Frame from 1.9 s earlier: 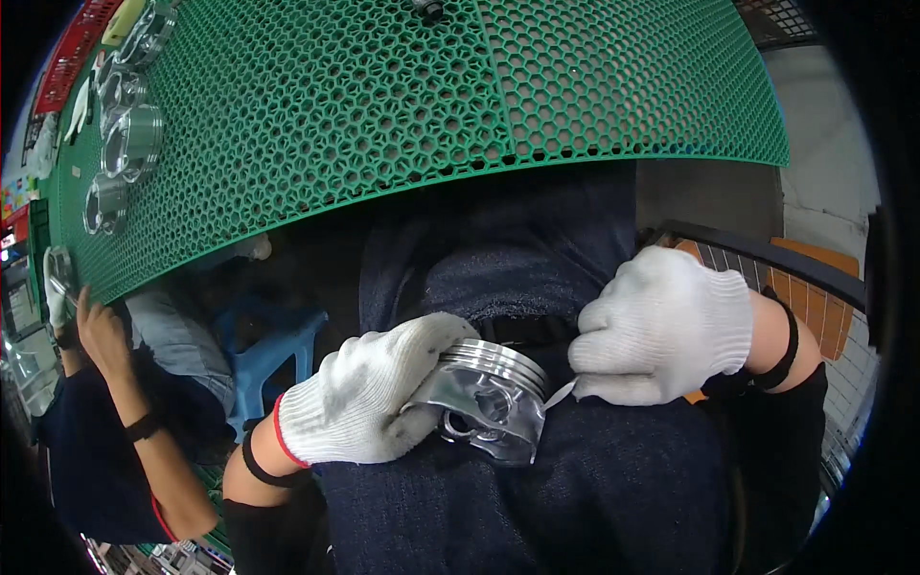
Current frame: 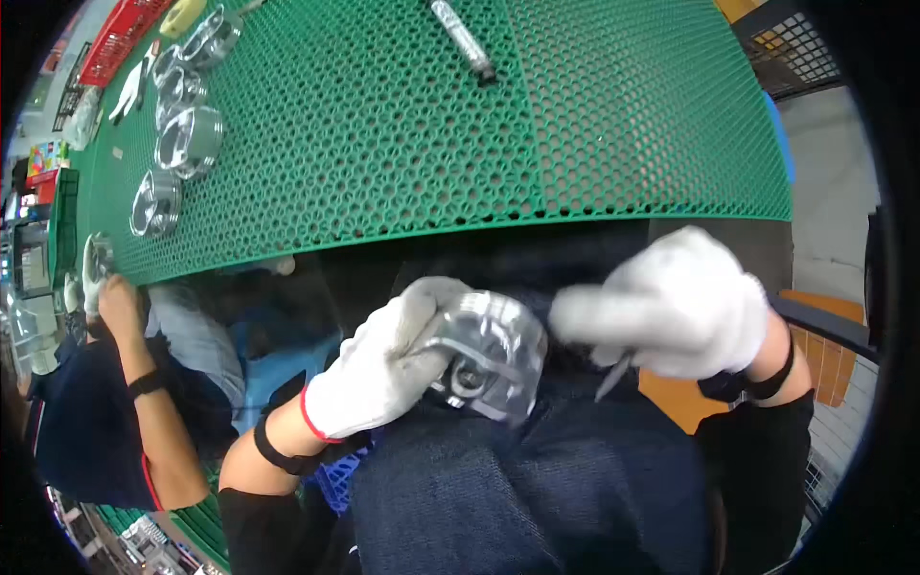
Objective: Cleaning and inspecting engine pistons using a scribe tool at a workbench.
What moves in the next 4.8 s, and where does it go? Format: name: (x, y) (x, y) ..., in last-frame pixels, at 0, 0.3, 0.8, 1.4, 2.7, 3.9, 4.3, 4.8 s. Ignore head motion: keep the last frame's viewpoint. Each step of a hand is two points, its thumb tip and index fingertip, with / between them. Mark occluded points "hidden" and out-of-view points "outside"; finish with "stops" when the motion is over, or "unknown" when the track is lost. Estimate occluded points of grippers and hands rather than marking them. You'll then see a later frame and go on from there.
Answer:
silver engine piston: (483, 355) (513, 421) (496, 415) (500, 364) (453, 387) (299, 282) (192, 252) (141, 223)
metal scribe tool: (614, 377) (532, 372) (557, 417) (524, 324) (573, 301) hidden hidden hidden
left hand: (456, 354)/(469, 289) (473, 407)/(506, 354) (449, 406)/(480, 353) (473, 354)/(481, 276) (443, 404)/(420, 318) (259, 303)/(273, 247) (170, 268)/(170, 245) (151, 239)/(129, 230)
right hand: (599, 340)/(564, 305) (561, 363)/(592, 334) (573, 416)/(600, 389) (539, 353)/(503, 295) (609, 314)/(586, 300) (806, 371)/(823, 328) (826, 401)/(846, 370) unknown

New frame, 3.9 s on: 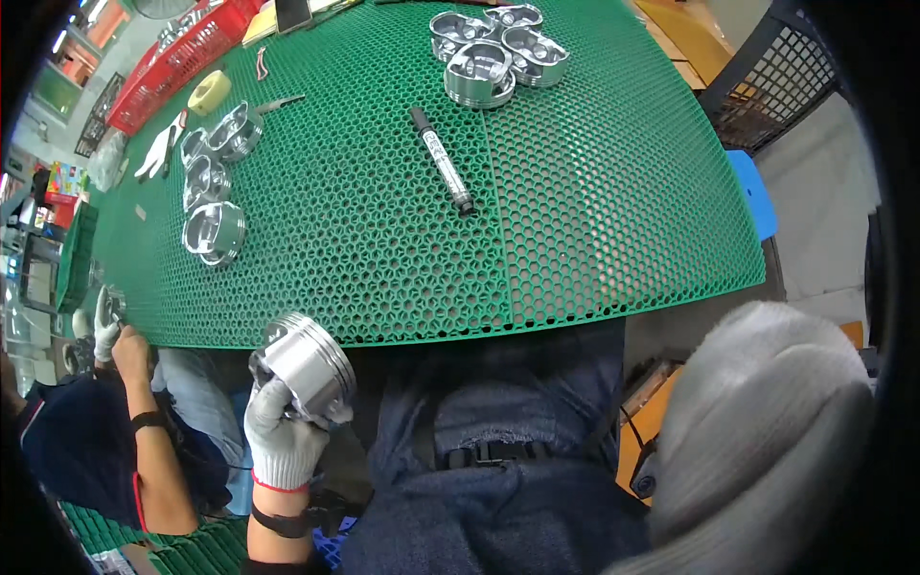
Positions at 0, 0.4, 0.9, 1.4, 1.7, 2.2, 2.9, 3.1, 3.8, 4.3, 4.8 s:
silver engine piston: (306, 368) (210, 327) (165, 291) (175, 284) (175, 284) (175, 284) (175, 284) (175, 284) hidden hidden hidden
silver engine piston: (477, 72) (477, 72) (477, 72) (480, 71) (534, 188) (474, 476) (472, 483) (464, 475) (477, 484) (464, 486) (367, 405)
metal scribe tool: hidden hidden hidden hidden hidden (532, 431) (529, 486) (522, 481) (514, 433) (525, 493) (554, 292)
left hand: (275, 383)/(285, 337) (191, 338)/(190, 317) (174, 309)/(153, 295) (378, 374)/(385, 348) (396, 394)/(418, 361) (434, 476)/(460, 427) (427, 476)/(461, 438) (428, 473)/(460, 431) (431, 483)/(453, 433) (429, 495)/(441, 437) (343, 401)/(314, 360)
right hand: (707, 435)/(715, 400) (746, 453)/(761, 426) (802, 474)/(824, 448) (485, 99)/(482, 68) (580, 210)/(574, 189) (559, 428)/(578, 403) (549, 483)/(574, 462) (543, 481)/(547, 469) (538, 426)/(562, 404) (545, 491)/(565, 470) (558, 311)/(543, 323)

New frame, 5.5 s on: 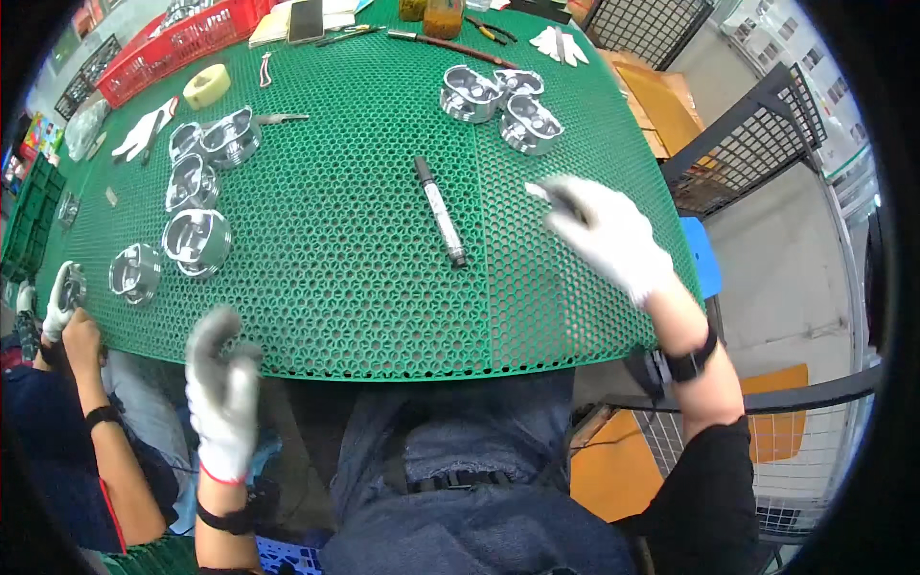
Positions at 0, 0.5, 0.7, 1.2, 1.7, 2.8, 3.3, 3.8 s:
silver engine piston: (530, 125) (506, 267) (447, 424) (455, 512) (432, 489) (448, 512) (417, 482) (162, 286)
metal scribe tool: (553, 201) (552, 300) (517, 503) (472, 477) (489, 485) (500, 517) hidden hidden
left hand: (237, 358)/(219, 315) (375, 387)/(394, 349) (434, 438)/(429, 389) (412, 505)/(438, 468) (394, 496)/(408, 435) (402, 519)/(428, 474) (401, 469)/(389, 434) (157, 306)/(144, 288)
right hand: (554, 218)/(546, 190) (532, 308)/(537, 289) (524, 466)/(488, 447) (494, 473)/(515, 450) (497, 495)/(490, 477) (517, 512)/(535, 491) (546, 380)/(533, 376) (569, 334)/(552, 344)

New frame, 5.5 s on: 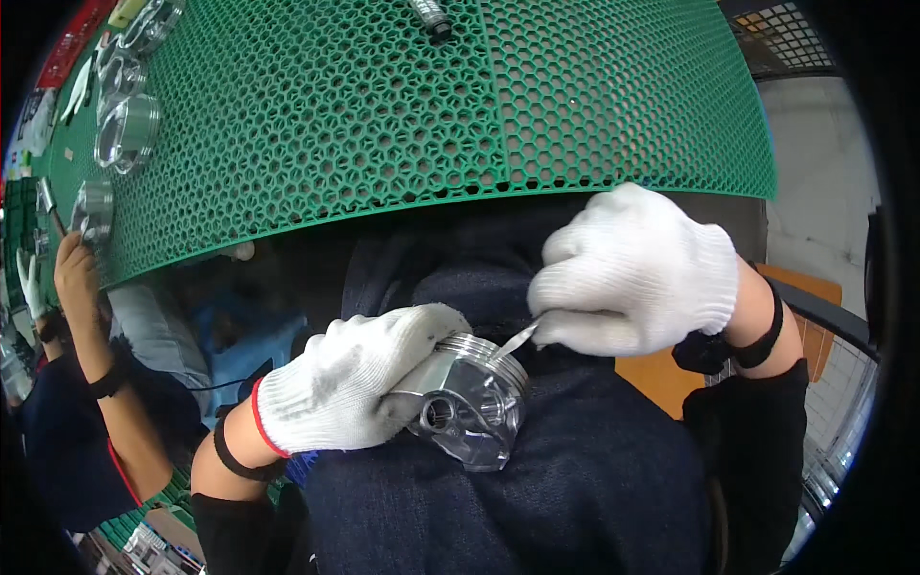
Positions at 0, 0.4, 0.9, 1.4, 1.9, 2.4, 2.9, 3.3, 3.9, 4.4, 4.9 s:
silver engine piston: (467, 400) (450, 407) (421, 348) (477, 424) (475, 408) (468, 397) (106, 265) (47, 233) stops
silver engine piston: (126, 134) (126, 134) (126, 134) (126, 134) (126, 134) (126, 134) (126, 134) (127, 142) (86, 208) (94, 192) (94, 192)
metal scribe tool: (516, 341) (520, 392) (513, 320) (513, 329) (538, 400) (534, 399) (630, 139) (629, 135) (611, 123) (547, 114) (551, 175)
black and white marker pen: (428, 14) (428, 14) (428, 14) (428, 14) (428, 14) (428, 14) (428, 14) (428, 14) (428, 14) (428, 14) outside
left hand: (416, 377)/(442, 333) (388, 397)/(426, 342) (414, 383)/(403, 261) (409, 397)/(442, 330) (402, 412)/(435, 343) (398, 404)/(420, 331) (110, 262)/(106, 247) (149, 177)/(124, 155) (135, 195)/(123, 182) (249, 174)/(240, 130) (257, 170)/(246, 128)
right hand: (549, 334)/(575, 300) (544, 389)/(576, 354) (502, 399)/(453, 243) (549, 317)/(569, 288) (561, 391)/(591, 357) (559, 397)/(577, 366) (634, 137)/(602, 167) (631, 137)/(606, 162) (616, 135)/(589, 154) (547, 136)/(534, 112) outside

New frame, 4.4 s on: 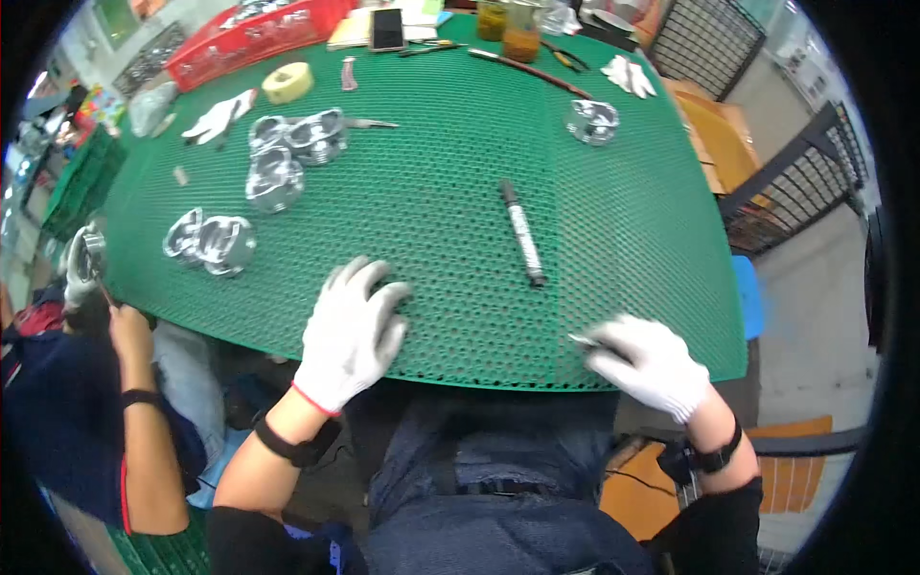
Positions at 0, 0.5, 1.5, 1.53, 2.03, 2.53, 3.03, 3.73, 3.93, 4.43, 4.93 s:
silver engine piston: (592, 122) (592, 122) (483, 491) (484, 502) (503, 538) (490, 523) (500, 503) (498, 532) (496, 530) (372, 417) (303, 329)
metal scribe tool: (592, 344) (588, 382) (570, 476) (562, 456) (530, 490) (542, 524) (547, 524) (556, 524) (551, 533) (568, 400) (565, 263)
black and white marker pen: (522, 233) (476, 108) hidden hidden hidden hidden hidden hidden hidden hidden (405, 118)
left hand: (392, 322)/(401, 290) (401, 323)/(408, 292) (460, 470)/(479, 428) (457, 481)/(481, 445) (472, 511)/(512, 480) (452, 511)/(490, 473) (479, 485)/(509, 444) (457, 530)/(493, 484) (455, 529)/(490, 483) (373, 386)/(442, 386) (285, 328)/(267, 290)
right hand: (590, 358)/(585, 340) (509, 168)/(500, 122) (570, 458)/(555, 435) (573, 454)/(562, 426) (556, 489)/(584, 466) (560, 522)/(577, 507) (586, 464)/(575, 446) (572, 520)/(599, 497) (567, 529)/(592, 508) (568, 333)/(554, 274) (580, 363)/(563, 329)

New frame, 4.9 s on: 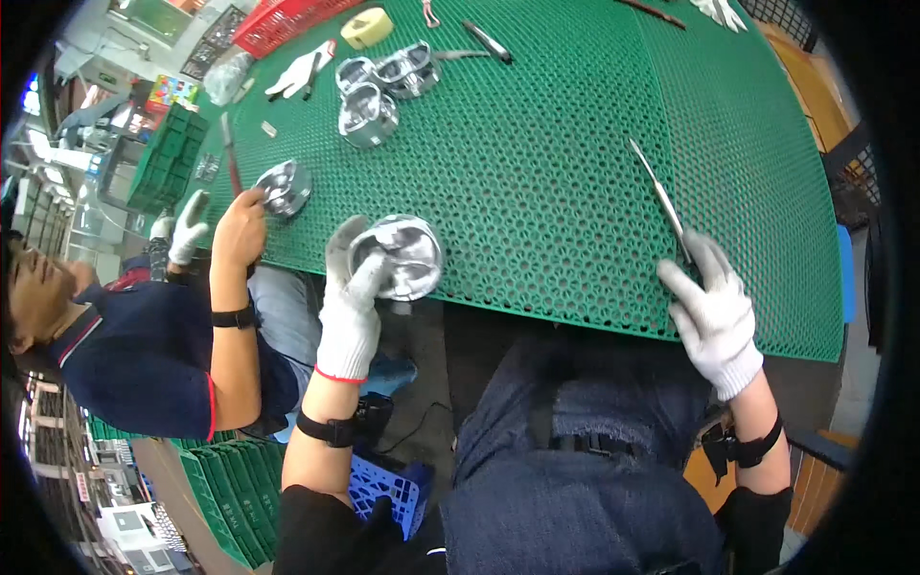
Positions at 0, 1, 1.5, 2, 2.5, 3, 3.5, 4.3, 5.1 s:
orange divider board: hidden (671, 512) (671, 512) (671, 512) (671, 512) (671, 512) (671, 511) (674, 511) outside
left hand: (377, 254)/(361, 219) (558, 329)/(576, 298) (687, 463)/(688, 426) (684, 450)/(687, 430) (689, 441)/(688, 430) (711, 462)/(705, 452) (691, 449)/(682, 431) (707, 447)/(696, 444) outside
right hand: (682, 308)/(667, 266) (591, 545)/(591, 542) (567, 519)/(567, 517) (557, 495)/(558, 485) (570, 496)/(561, 478) (569, 499)/(565, 480) (560, 495)/(559, 483) (574, 499)/(564, 494) (606, 551)/(627, 528)

